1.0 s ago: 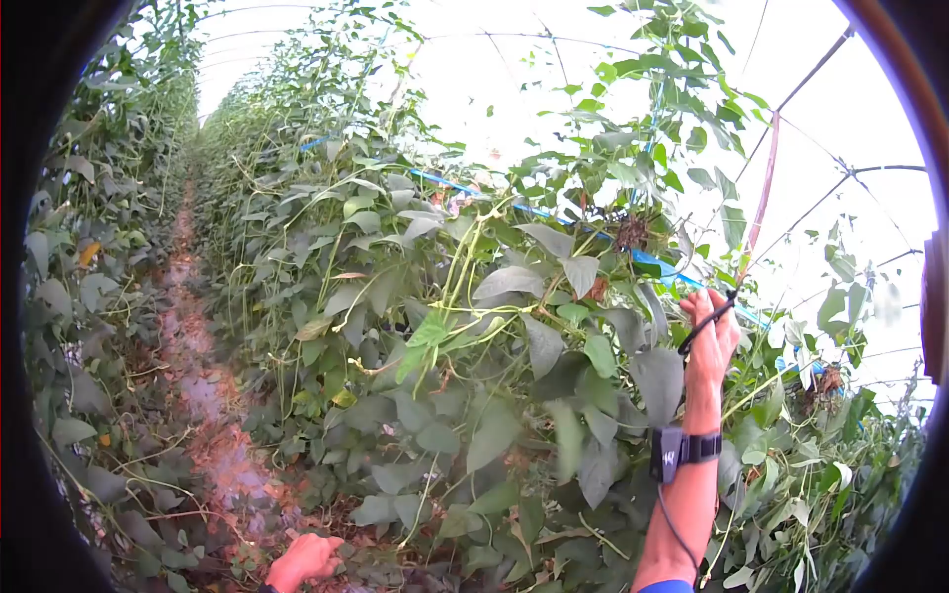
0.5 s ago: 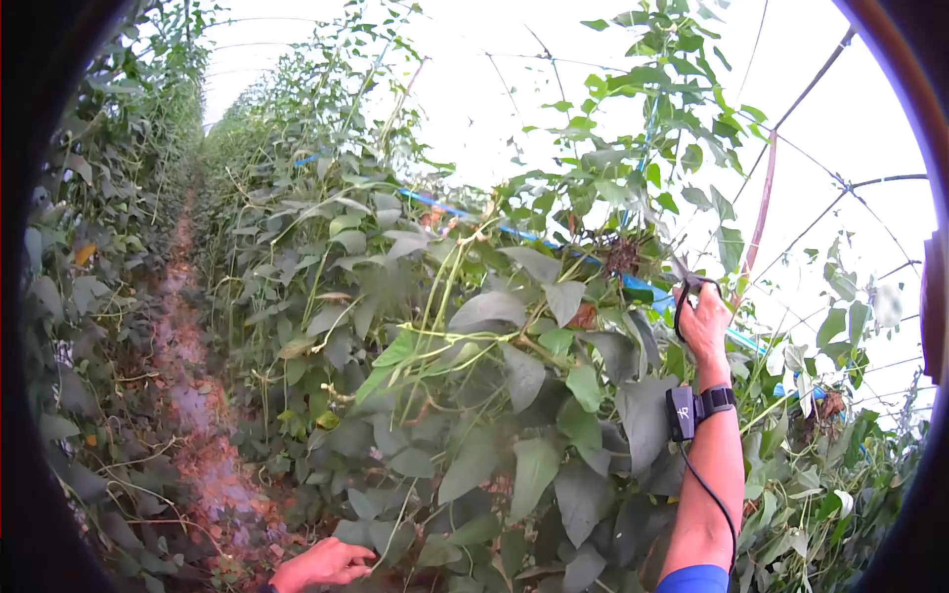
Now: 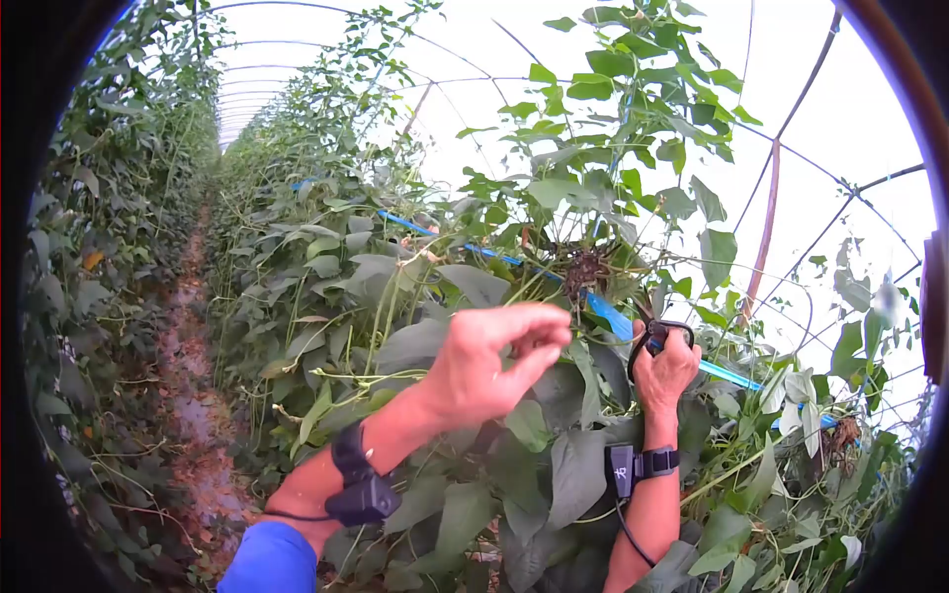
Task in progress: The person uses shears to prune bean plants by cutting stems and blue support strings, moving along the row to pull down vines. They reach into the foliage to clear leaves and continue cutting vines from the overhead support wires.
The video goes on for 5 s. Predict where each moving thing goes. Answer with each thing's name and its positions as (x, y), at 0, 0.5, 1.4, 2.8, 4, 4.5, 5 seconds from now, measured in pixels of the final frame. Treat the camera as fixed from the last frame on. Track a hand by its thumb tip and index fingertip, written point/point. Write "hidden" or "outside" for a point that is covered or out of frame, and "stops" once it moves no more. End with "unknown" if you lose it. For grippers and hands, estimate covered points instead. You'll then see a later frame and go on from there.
black-handled shears: (655, 331) (639, 343) (639, 342) hidden hidden hidden hidden
leafy bean vine: (623, 119) (623, 119) (625, 70) (622, 55) (626, 58) (641, 59) (637, 54)
left hand: (548, 351)/(561, 317) (635, 201)/(613, 149) (581, 160)/(579, 165) (613, 208)/(608, 199) (612, 214)/(612, 193) (629, 138)/(626, 118) (633, 142)/(643, 142)
right hand: (640, 327)/(659, 337) (637, 343)/(654, 342) (643, 350)/(656, 338) (629, 166)/(632, 145) (654, 175)/(646, 176) (636, 183)/(634, 186) (628, 172)/(621, 186)

